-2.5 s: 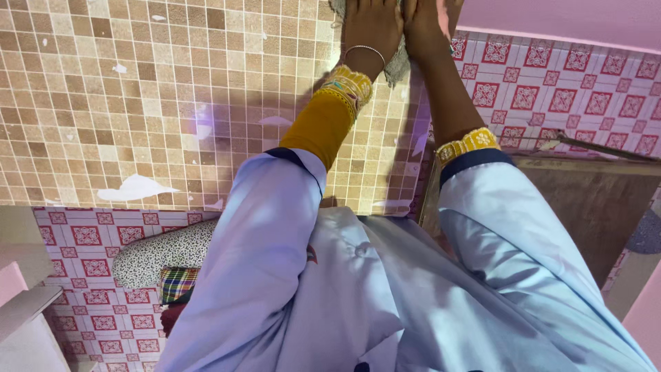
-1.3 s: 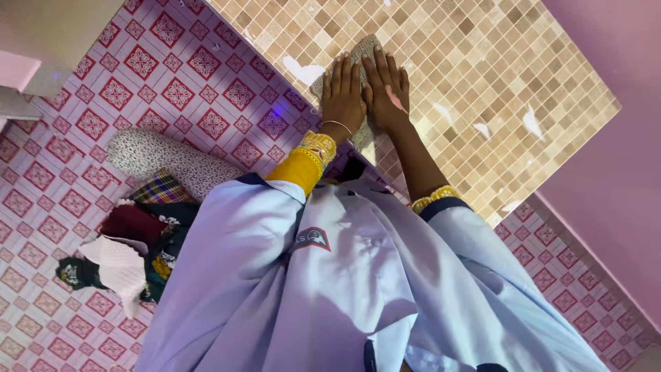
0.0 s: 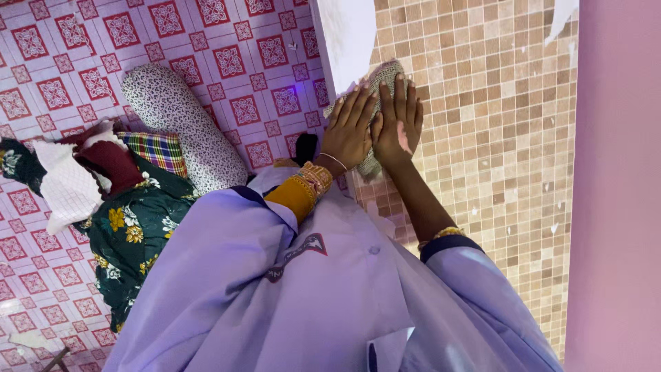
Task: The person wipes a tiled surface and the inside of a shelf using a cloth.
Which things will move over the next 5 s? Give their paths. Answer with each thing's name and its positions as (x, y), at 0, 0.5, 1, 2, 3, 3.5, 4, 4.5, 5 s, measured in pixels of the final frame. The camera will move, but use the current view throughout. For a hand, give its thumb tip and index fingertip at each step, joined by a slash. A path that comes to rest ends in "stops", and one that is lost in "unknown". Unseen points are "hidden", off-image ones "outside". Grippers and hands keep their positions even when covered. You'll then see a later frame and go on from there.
grey woven cleaning cloth: (374, 112) (372, 53) (402, 211) outside (371, 128) outside outside (431, 14) (372, 99)
left hand: (370, 126)/(372, 96) (378, 64)/(376, 31) (392, 212)/(412, 191) outside (358, 141)/(388, 119) outside outside (423, 26)/(464, 4) (355, 104)/(397, 98)
right hand: (380, 111)/(384, 84) (385, 52)/(391, 22) (401, 220)/(420, 204) outside (355, 146)/(382, 136) outside outside (425, 29)/(455, 23) (357, 110)/(380, 115)

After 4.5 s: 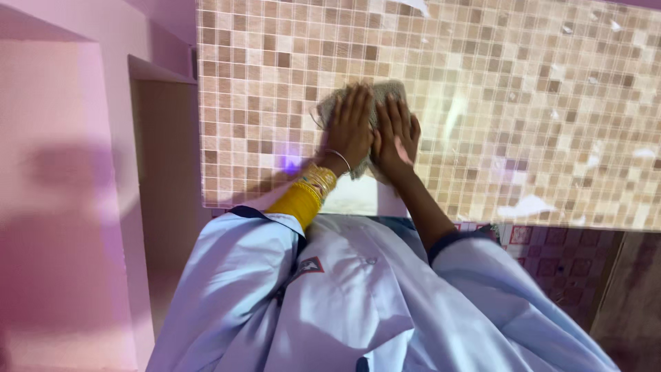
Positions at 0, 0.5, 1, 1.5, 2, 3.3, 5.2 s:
grey woven cleaning cloth: (366, 122) (413, 188) (446, 39) (465, 54) (508, 192) (567, 90) (630, 55)
left hand: (370, 128)/(368, 92) (411, 203)/(423, 171) (447, 48)/(454, 2) (466, 67)/(473, 23) (505, 209)/(518, 180) (567, 107)/(579, 76) (640, 51)/(629, 33)
right hand: (376, 130)/(382, 105) (416, 202)/(427, 184) (457, 43)/(466, 18) (477, 63)/(487, 34) (506, 208)/(521, 189) (569, 105)/(591, 78) (646, 55)/(652, 34)

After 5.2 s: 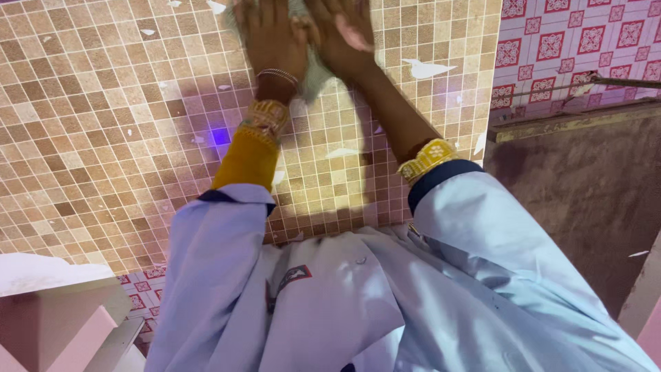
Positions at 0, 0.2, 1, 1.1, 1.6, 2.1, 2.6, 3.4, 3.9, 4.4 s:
grey woven cleaning cloth: (294, 29) (406, 26) (307, 155) (351, 149) (417, 210) (268, 231) (102, 270) (174, 243) outside outside
left hand: (301, 23)/outside (418, 31)/(419, 1) (314, 154)/(295, 128) (356, 149)/(345, 121) (412, 223)/(426, 206) (265, 246)/(262, 231) (130, 270)/(96, 266) (180, 245)/(174, 234) outside outside
right hand: (311, 26)/outside (428, 29)/outside (326, 156)/(311, 132) (366, 151)/(360, 126) (422, 226)/(431, 209) (293, 238)/(270, 230) (142, 275)/(95, 279) (202, 260)/(169, 251) outside outside

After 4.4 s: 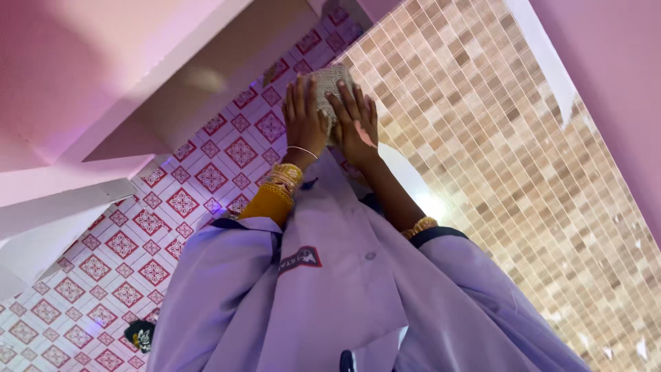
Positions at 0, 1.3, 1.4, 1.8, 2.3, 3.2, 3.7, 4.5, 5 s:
grey woven cleaning cloth: (328, 96) (414, 16) outside (401, 66) (485, 127) (464, 218) (528, 197) (496, 249) (518, 264)
left hand: (325, 115)/(316, 83) (409, 19)/outside outside (393, 75)/(412, 50) (483, 140)/(508, 116) (457, 229)/(479, 215) (554, 208)/(552, 200) (482, 265)/(509, 248) (507, 280)/(539, 265)
right hand: (338, 126)/(334, 97) (422, 8)/outside outside (398, 92)/(420, 63) (486, 143)/(516, 129) (459, 230)/(480, 221) (521, 214)/(532, 206) (488, 267)/(514, 254) (504, 278)/(532, 268)

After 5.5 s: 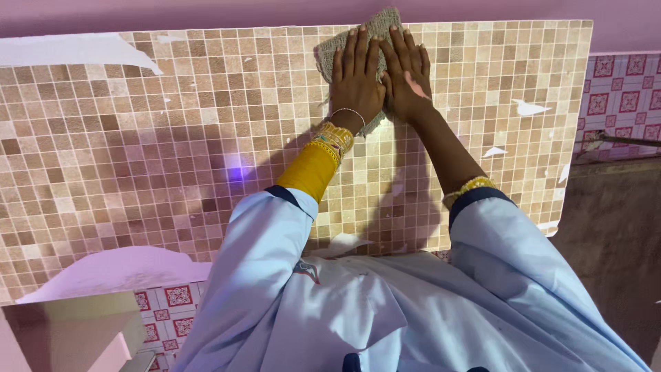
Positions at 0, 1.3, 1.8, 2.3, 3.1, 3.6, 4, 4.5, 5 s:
grey woven cleaning cloth: (368, 60) (395, 219) (456, 75) (456, 85) (485, 178) (535, 65) (521, 80) (522, 193) (387, 203)
left hand: (381, 77)/(374, 34) (402, 224)/(398, 198) (478, 69)/(468, 43) (476, 79)/(467, 82) (495, 189)/(499, 161) (561, 60)/(560, 34) unknown
right hand: (386, 74)/(383, 38) (403, 218)/(409, 208) (466, 72)/(478, 56) (466, 85)/(469, 75) (494, 183)/(501, 164) (543, 61)/(561, 40) (545, 78)/(562, 58) (532, 204)/(560, 190) (398, 206)/(399, 185)

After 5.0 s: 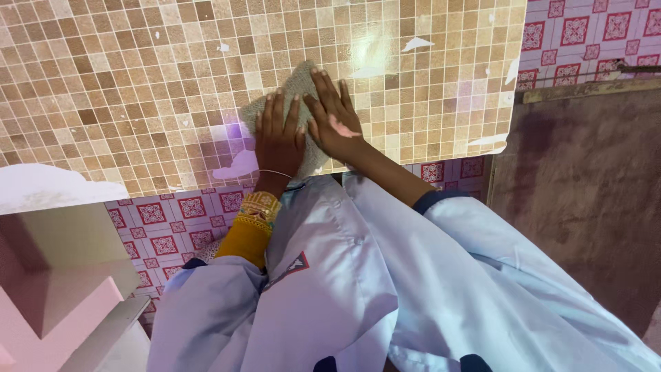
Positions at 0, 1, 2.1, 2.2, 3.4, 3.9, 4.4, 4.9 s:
grey woven cleaning cloth: (295, 116) (414, 128) (310, 32) (304, 61) (152, 149) outside (93, 83) outside
left hand: (302, 126)/(295, 94) (416, 142)/(429, 115) (322, 45)/(321, 9) (314, 71)/(314, 37) (168, 161)/(154, 134) (11, 2)/outside (108, 95)/(98, 61) (8, 86)/outside
right hand: (311, 120)/(307, 93) (424, 134)/(436, 115) (331, 44)/(332, 11) (327, 77)/(328, 46) (179, 161)/(158, 135) outside (102, 93)/(89, 61) outside

